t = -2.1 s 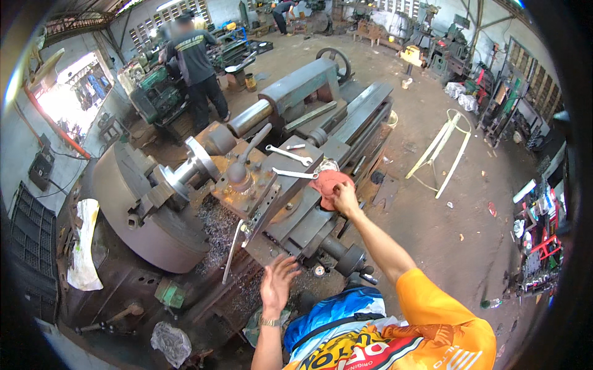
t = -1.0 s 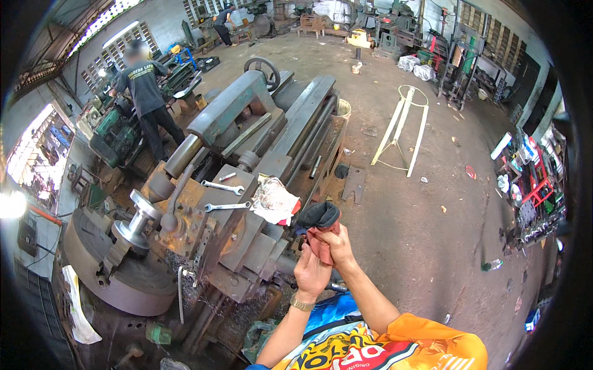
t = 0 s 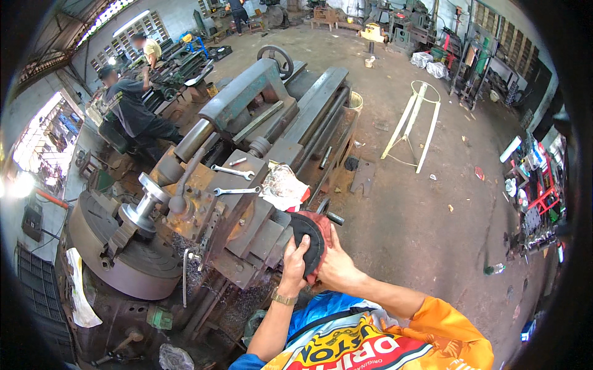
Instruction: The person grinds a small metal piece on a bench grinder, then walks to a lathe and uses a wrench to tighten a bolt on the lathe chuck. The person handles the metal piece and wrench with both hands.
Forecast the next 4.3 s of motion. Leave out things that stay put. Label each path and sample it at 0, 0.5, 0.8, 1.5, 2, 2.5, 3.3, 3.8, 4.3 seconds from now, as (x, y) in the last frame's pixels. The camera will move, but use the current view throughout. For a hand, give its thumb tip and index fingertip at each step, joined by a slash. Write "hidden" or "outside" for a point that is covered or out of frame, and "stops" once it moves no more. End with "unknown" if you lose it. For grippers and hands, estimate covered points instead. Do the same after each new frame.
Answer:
red and black rag: (311, 240) (298, 254) (288, 238) (304, 220) (278, 182) (275, 187) stops
long steel hex key: (185, 277) (185, 277) (185, 277) (185, 277) (185, 277) (185, 277) (189, 249) (216, 268) (248, 270)
left hand: (302, 236)/(308, 228) (294, 243)/(302, 246) (285, 242)/(295, 238) (320, 273)/(313, 252) (279, 298)/(278, 286) (183, 306)/(178, 300) (170, 242)/(168, 239) (178, 259)/(180, 251) (205, 286)/(200, 282)
right hand: (315, 281)/(311, 254) (313, 282)/(302, 268) (307, 254)/(307, 225) (301, 219)/(299, 217) (279, 190)/(287, 173) (209, 238)/(201, 233) (202, 247)/(196, 237) (244, 263)/(243, 258) (259, 270)/(257, 267)

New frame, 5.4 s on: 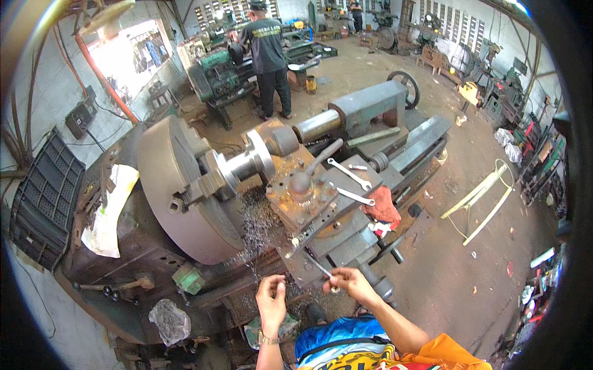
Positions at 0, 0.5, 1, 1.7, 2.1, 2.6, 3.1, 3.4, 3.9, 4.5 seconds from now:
long steel hex key: (319, 265) (326, 270) (319, 279) (319, 269) (319, 271) (317, 273) (315, 274) (315, 279) (324, 277) (342, 210)
left hand: (284, 285)/(283, 278) (330, 293)/(331, 291) (328, 289)/(331, 287) (313, 299)/(315, 294) (316, 303)/(316, 297) (317, 303)/(315, 297) (315, 304)/(314, 298) (317, 304)/(316, 298) (312, 298)/(313, 293) (311, 227)/(313, 214)
right hand: (331, 282)/(327, 279) (338, 278)/(330, 268) (335, 298)/(330, 304) (325, 288)/(324, 296) (323, 287)/(323, 296) (319, 287)/(319, 294) (320, 286)/(320, 295) (319, 288)/(321, 297) (331, 295)/(334, 303) (372, 208)/(372, 205)

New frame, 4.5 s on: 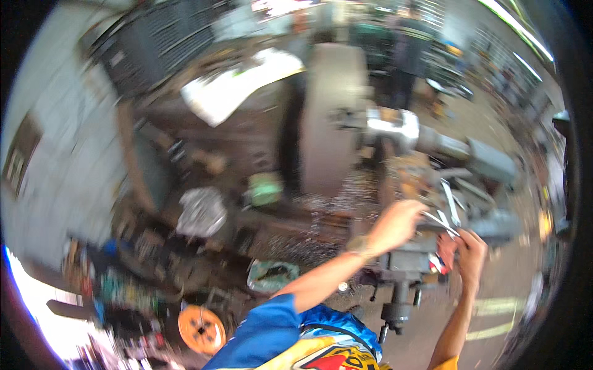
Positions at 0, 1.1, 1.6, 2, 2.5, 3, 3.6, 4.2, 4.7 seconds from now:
long steel hex key: (441, 224) (448, 206) (425, 229) (412, 238) (405, 239) (417, 217) (400, 238) (416, 215) (413, 231)
left hand: (414, 220)/(422, 211) (426, 210)/(425, 207) (408, 225)/(414, 215) (402, 225)/(411, 218) (402, 220)/(412, 215) (401, 215)/(402, 210) (397, 220)/(403, 219) stops
right hand: (458, 240)/(459, 237) (459, 209)/(461, 213) (432, 239)/(428, 253) (413, 251)/(405, 261) (407, 254)/(394, 256) (429, 224)/(426, 227) (396, 248)/(394, 247) (427, 219)/(424, 214) (416, 240)/(413, 242)

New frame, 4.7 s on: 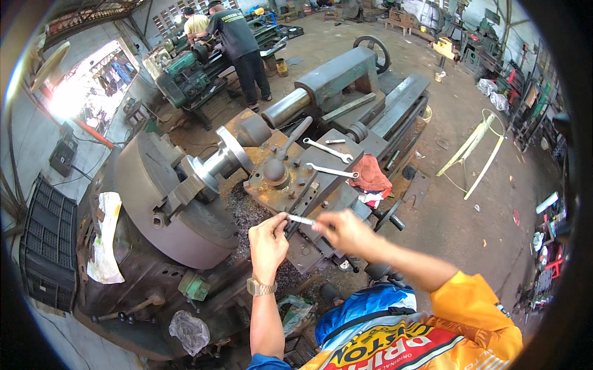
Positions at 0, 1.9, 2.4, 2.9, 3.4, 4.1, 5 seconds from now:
long steel hex key: (304, 221) (295, 240) (299, 228) (296, 212) (291, 205) (298, 221) (318, 243)
left hand: (283, 223)/(284, 216) (280, 229)/(290, 225) (278, 225)/(283, 217) (280, 224)/(282, 217) (278, 219)/(278, 215) (277, 224)/(282, 217) (306, 217)/(304, 230)
right hand: (311, 227)/(316, 225) (304, 247)/(301, 257) (312, 233)/(311, 236) (308, 206)/(308, 201) (301, 196)/(303, 189) (308, 225)/(318, 225) (311, 235)/(324, 244)

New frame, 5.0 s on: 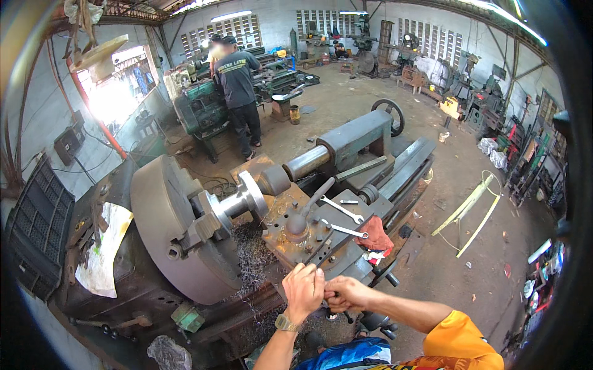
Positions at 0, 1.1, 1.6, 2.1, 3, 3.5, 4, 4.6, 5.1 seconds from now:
long steel hex key: (328, 294) (315, 263) (312, 265) (323, 271) (335, 276) (328, 278) (312, 265) (308, 261) (311, 269)
left hand: (320, 270)/(316, 282) (300, 270)/(304, 263) (292, 273)/(300, 266) (315, 274)/(314, 269) (327, 270)/(323, 272) (325, 273)/(319, 273) (301, 273)/(304, 265) (295, 270)/(297, 263) (294, 272)/(298, 264)
right hand: (323, 286)/(334, 296) (325, 268)/(332, 263) (322, 268)/(329, 265) (323, 273)/(333, 272) (332, 279)/(341, 281) (323, 280)/(337, 279) (320, 267)/(336, 259) (314, 265)/(328, 256) (314, 275)/(328, 271)

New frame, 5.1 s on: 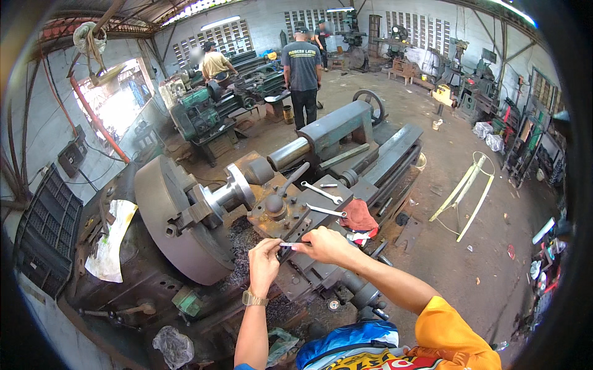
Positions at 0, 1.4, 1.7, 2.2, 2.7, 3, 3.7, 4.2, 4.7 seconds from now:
long steel hex key: (291, 244) (301, 246) (301, 250) (287, 234) (282, 238) (278, 239) (280, 240) stops
left hand: (276, 248)/(279, 241) (291, 240)/(290, 244) (291, 243)/(291, 246) (281, 241)/(282, 232) (274, 249)/(275, 242) (269, 251)/(271, 244) (270, 251)/(273, 244) (270, 249)/(272, 241) (270, 249)/(275, 239)
right hand: (293, 249)/(308, 247) (299, 247)/(319, 254) (297, 252)/(318, 260) (296, 235)/(310, 231) (293, 235)/(301, 229) (289, 234)/(296, 227) (288, 237)/(305, 231) stops

